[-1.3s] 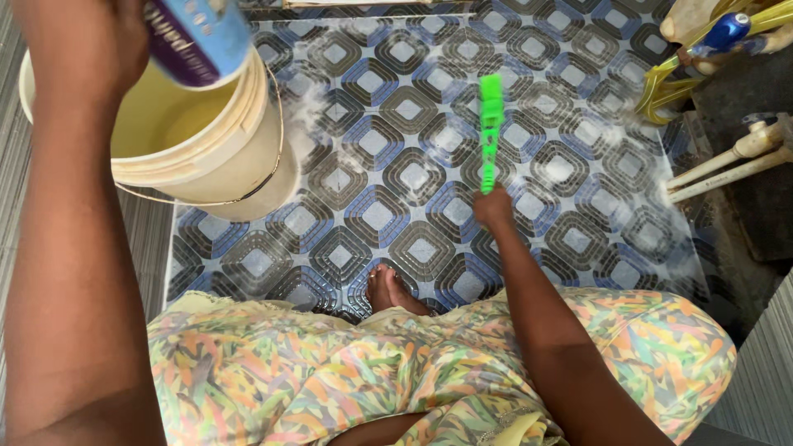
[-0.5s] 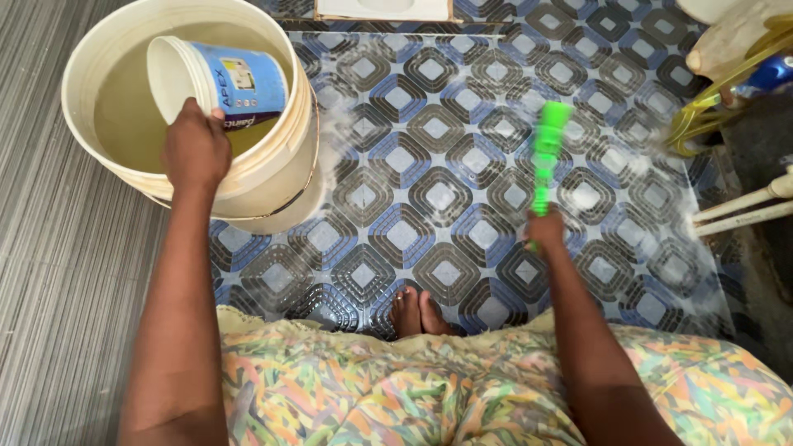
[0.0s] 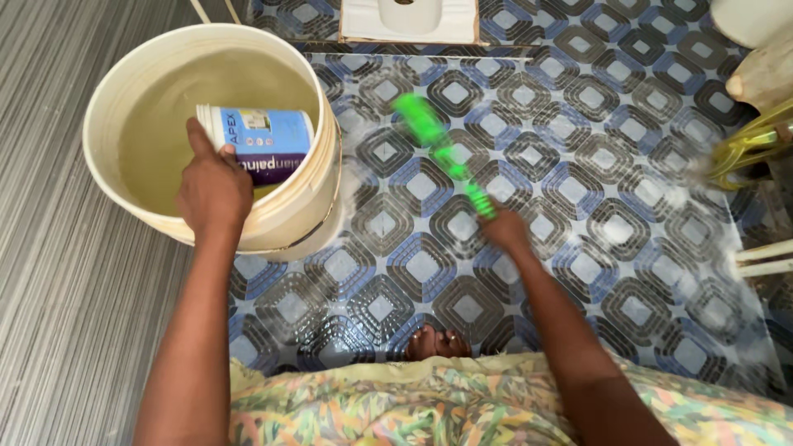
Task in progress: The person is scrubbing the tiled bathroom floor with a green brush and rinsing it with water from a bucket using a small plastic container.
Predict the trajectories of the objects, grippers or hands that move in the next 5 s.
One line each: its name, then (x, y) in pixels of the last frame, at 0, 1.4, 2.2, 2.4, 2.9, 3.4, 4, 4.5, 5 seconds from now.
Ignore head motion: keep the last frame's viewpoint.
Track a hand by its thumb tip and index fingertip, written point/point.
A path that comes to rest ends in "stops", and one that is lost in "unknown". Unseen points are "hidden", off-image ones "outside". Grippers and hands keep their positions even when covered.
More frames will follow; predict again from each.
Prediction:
green long-handled scrub brush: (451, 161) (368, 176) (407, 191) (449, 180) (443, 189) (366, 170) (647, 168) (390, 182) (587, 173)
small blue-labelled plastic paint container: (254, 144) (258, 156) (234, 167) (230, 161) (240, 161) (255, 149) (250, 152) (247, 158) (247, 151)
left hand: (227, 150)/(186, 121) (236, 151)/(209, 126) (248, 175)/(237, 159) (246, 171)/(232, 166) (250, 161)/(233, 166) (257, 146)/(243, 152) (255, 151)/(240, 153) (248, 156)/(233, 166) (253, 151)/(237, 156)
right hand: (479, 217)/(489, 201) (412, 220)/(416, 207) (439, 246)/(448, 239) (474, 233)/(483, 240) (476, 245)/(478, 244) (395, 204)/(389, 178) (622, 212)/(632, 209) (441, 236)/(448, 224) (546, 225)/(558, 228)

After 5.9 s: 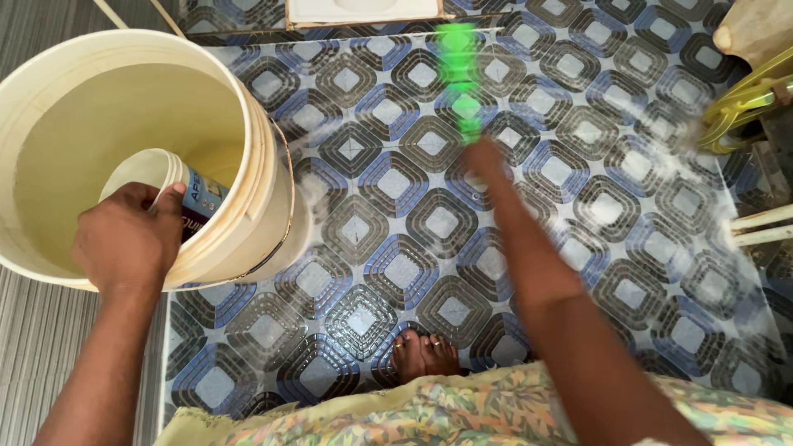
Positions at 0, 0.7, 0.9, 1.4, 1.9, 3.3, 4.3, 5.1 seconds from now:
green long-handled scrub brush: (463, 93) (613, 149) (447, 158) (586, 176) (365, 211) (503, 183) (361, 191) (395, 180)
small blue-labelled plastic paint container: (167, 192) (154, 185) (145, 187) (154, 178) (161, 177) (161, 189) (161, 185) (164, 178)
left hand: (174, 186)/(152, 195) (170, 189)/(149, 195) (163, 186)/(140, 192) (190, 199)/(172, 194) (199, 196)/(184, 195) (196, 201)/(180, 205) (188, 194)/(171, 198) (181, 184)/(160, 186)
right hand: (464, 159)/(473, 158) (575, 195)/(584, 193) (455, 225)/(468, 223) (567, 226)/(575, 228) (418, 268)/(425, 242) (495, 252)/(505, 250) (403, 250)/(412, 225) (424, 246)/(434, 235)

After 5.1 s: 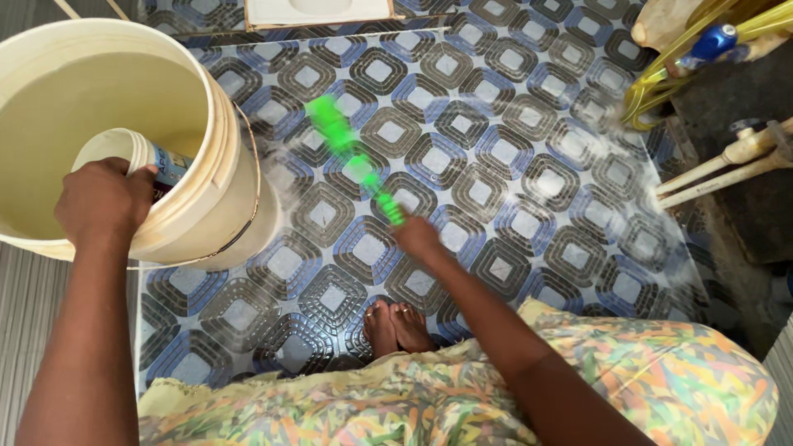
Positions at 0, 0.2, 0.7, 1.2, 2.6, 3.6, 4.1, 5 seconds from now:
green long-handled scrub brush: (359, 167) (350, 176) (360, 178) (285, 145) (560, 102) (421, 147) (609, 226) (478, 140)
small blue-labelled plastic paint container: (134, 162) (134, 161) (133, 175) (144, 166) (136, 162) (145, 163) (146, 169) (148, 177)
right hand: (391, 228)/(400, 218) (397, 229)/(404, 211) (406, 236)/(416, 214) (314, 174)/(314, 154) (514, 126)/(529, 112) (441, 210)/(449, 205) (534, 259)/(554, 252) (478, 205)/(488, 193)

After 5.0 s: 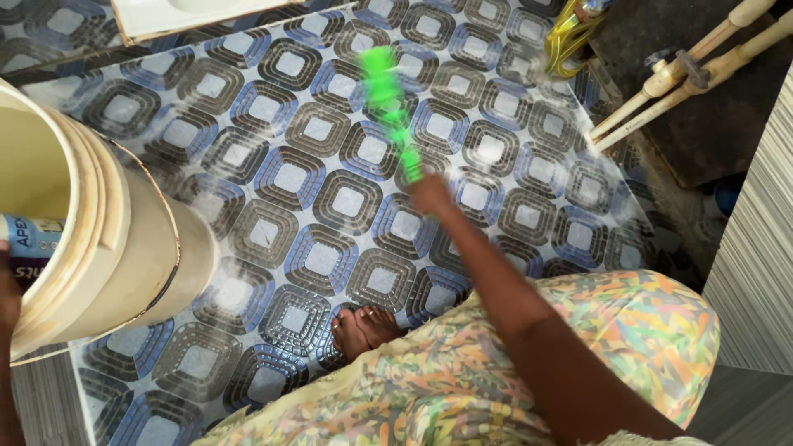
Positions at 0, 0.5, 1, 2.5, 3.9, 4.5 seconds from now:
green long-handled scrub brush: (395, 121) (516, 105) (223, 166) (428, 81) (406, 112) (233, 206)
small blue-labelled plastic paint container: (27, 248) (8, 257) (4, 257) outside outside outside
left hand: (15, 245)/(36, 256) outside/(22, 259) outside/(11, 266) outside outside outside
right hand: (411, 188)/(419, 173) (484, 157)/(496, 153) (294, 196)/(303, 175) (418, 146)/(424, 150) (423, 171)/(438, 175) (313, 238)/(312, 214)

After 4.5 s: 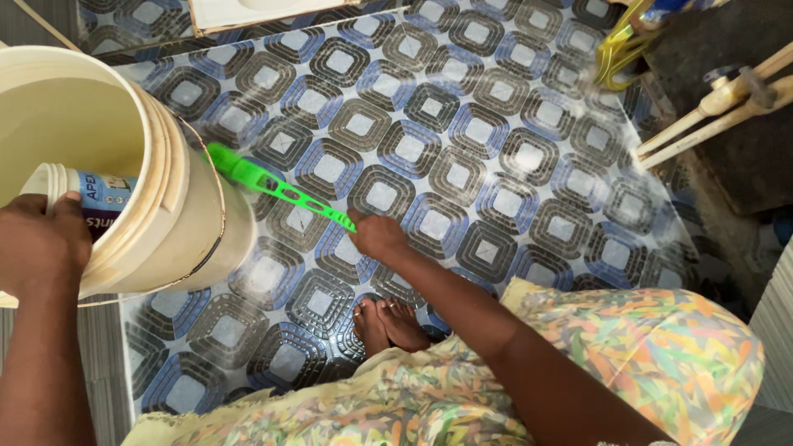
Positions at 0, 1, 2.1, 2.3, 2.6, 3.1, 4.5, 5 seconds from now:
green long-handled scrub brush: (286, 193) (333, 148) (552, 142) (431, 145) (322, 195) (481, 157) (472, 84) (234, 121)
left hand: (75, 195)/(58, 212) (66, 193)/(47, 207) (72, 197)/(56, 212) (69, 199)/(50, 207) (80, 193)/(63, 208) (110, 206)/(90, 215) (88, 208)/(72, 218) (91, 200)/(77, 214)
right hand: (357, 232)/(358, 209) (393, 206)/(402, 205) (516, 190)/(528, 191) (440, 216)/(448, 214) (385, 247)/(395, 230) (473, 222)/(486, 216) (474, 137)/(482, 139) (289, 165)/(295, 161)

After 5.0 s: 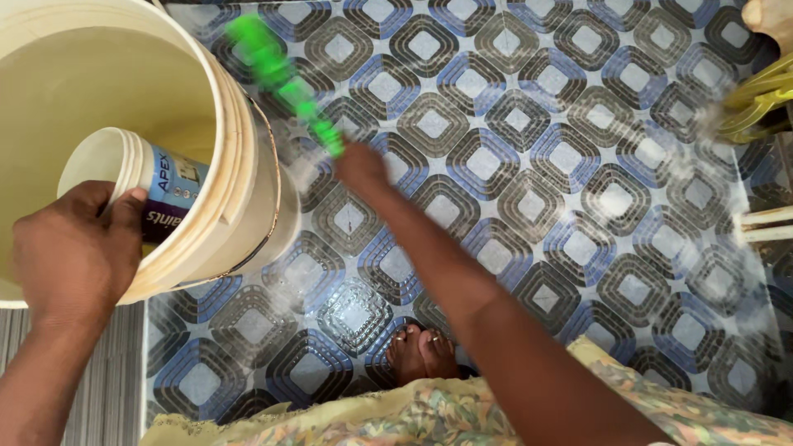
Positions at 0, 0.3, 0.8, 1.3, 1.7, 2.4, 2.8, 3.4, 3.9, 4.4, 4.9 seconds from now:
green long-handled scrub brush: (295, 95) (381, 65) (389, 53) (407, 53) (505, 82) (615, 116) (334, 169) (449, 150) (538, 132) (345, 196) (590, 160)
small blue-labelled plastic paint container: (136, 188) (131, 186) (128, 184) (126, 184) (115, 195) (113, 193) (109, 188) (117, 190) (105, 190) (115, 185) (138, 173)
left hand: (139, 190)/(119, 200) (136, 190)/(118, 203) (129, 188)/(114, 199) (131, 189)/(112, 200) (121, 194)/(98, 201) (145, 198)/(117, 198) (139, 190)/(116, 193) (139, 188)/(122, 196) (133, 181)/(117, 196) (136, 179)/(118, 191) (167, 163)/(162, 158)
right hand: (344, 155)/(350, 151) (408, 127)/(417, 125) (393, 125)/(407, 109) (439, 112)/(452, 93) (485, 149)/(491, 155) (579, 170)/(589, 166) (405, 222)/(411, 202) (465, 221)/(481, 192) (535, 202)/(548, 185) (411, 244)/(416, 207) (570, 224)/(585, 213)

